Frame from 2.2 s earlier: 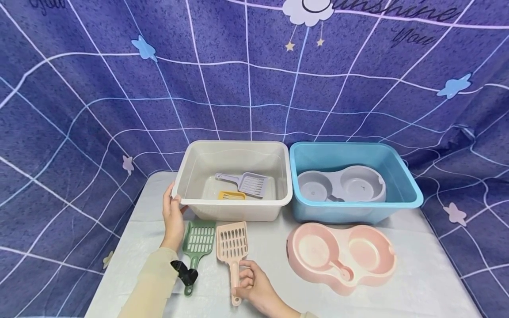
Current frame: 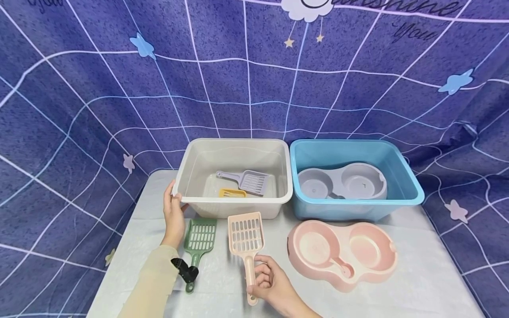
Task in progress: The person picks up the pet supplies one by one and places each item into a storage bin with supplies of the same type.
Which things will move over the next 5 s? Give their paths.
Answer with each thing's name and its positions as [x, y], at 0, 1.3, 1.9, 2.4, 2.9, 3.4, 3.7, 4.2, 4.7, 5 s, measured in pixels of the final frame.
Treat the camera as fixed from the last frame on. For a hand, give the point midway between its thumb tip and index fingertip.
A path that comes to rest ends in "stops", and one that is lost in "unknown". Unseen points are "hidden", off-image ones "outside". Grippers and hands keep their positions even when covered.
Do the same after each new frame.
pink litter scoop: [247, 249] [254, 242] [253, 234] [252, 225] [253, 214] [257, 205] [257, 200] [260, 191] [262, 184] [262, 182]
right hand: [245, 274] [251, 266] [250, 260] [249, 251] [249, 239] [252, 229] [253, 224] [255, 214] [256, 206] [257, 203]

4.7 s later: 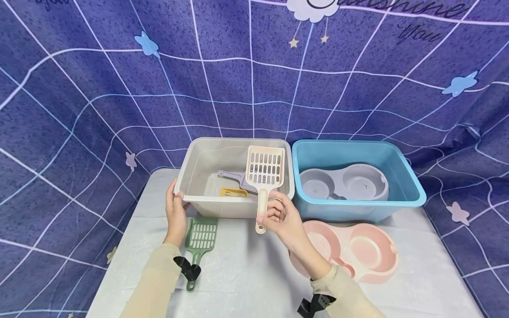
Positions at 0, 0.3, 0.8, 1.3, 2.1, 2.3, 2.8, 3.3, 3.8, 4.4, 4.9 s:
pink litter scoop: [264, 184] [264, 182] [262, 175] [262, 163] [265, 155] [266, 155] [264, 155] [259, 158] [256, 161] [254, 189] [261, 186]
right hand: [258, 206] [259, 203] [260, 194] [262, 182] [267, 172] [267, 171] [266, 169] [264, 173] [263, 174] [263, 174] [265, 170]

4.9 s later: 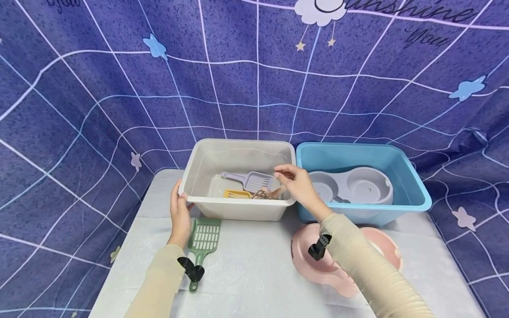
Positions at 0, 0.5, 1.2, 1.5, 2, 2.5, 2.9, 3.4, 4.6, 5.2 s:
right hand: [269, 172] [271, 171] [262, 186] [250, 199] [240, 210] [230, 221] [223, 228] [216, 238] [201, 264] [199, 267]

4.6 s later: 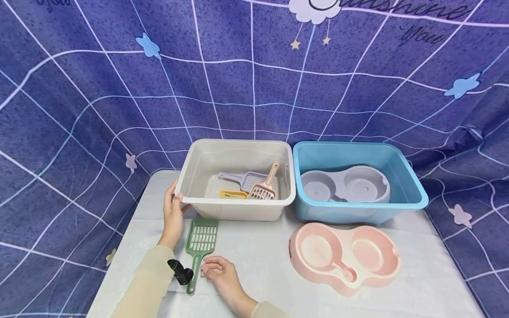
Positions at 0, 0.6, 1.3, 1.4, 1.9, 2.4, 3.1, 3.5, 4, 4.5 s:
green litter scoop: [200, 250] [200, 250] [199, 250] [200, 250] [202, 250] [206, 251] [207, 253] [209, 254] [212, 254] [214, 254]
right hand: [198, 266] [196, 269] [193, 267] [191, 267] [195, 267] [202, 268] [205, 269] [208, 271] [212, 272] [216, 271]

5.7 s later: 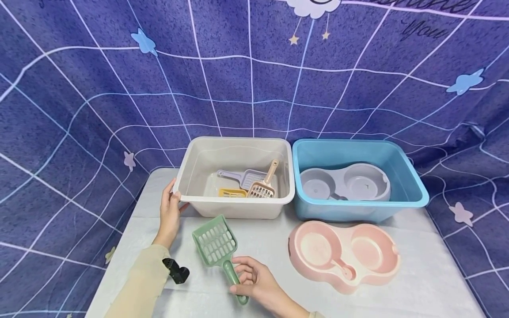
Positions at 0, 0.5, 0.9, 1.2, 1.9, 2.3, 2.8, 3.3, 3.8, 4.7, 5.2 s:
green litter scoop: [221, 254] [223, 256] [225, 254] [227, 250] [230, 237] [229, 228] [230, 221] [232, 212] [233, 201] [232, 182] [233, 175]
right hand: [225, 274] [227, 276] [229, 274] [232, 271] [233, 258] [232, 250] [233, 242] [235, 231] [234, 220] [232, 200] [233, 191]

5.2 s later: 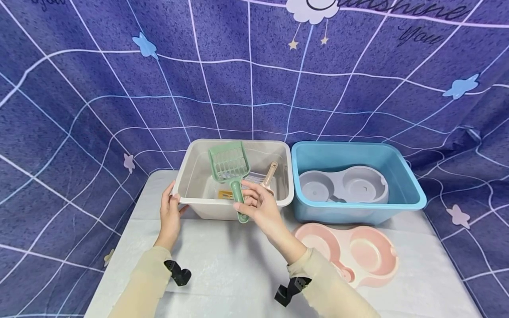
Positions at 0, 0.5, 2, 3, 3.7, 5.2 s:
green litter scoop: [233, 177] [234, 169] [230, 164] [232, 175] [225, 194] [225, 194]
right hand: [232, 193] [233, 186] [231, 174] [235, 177] [240, 171] [264, 174]

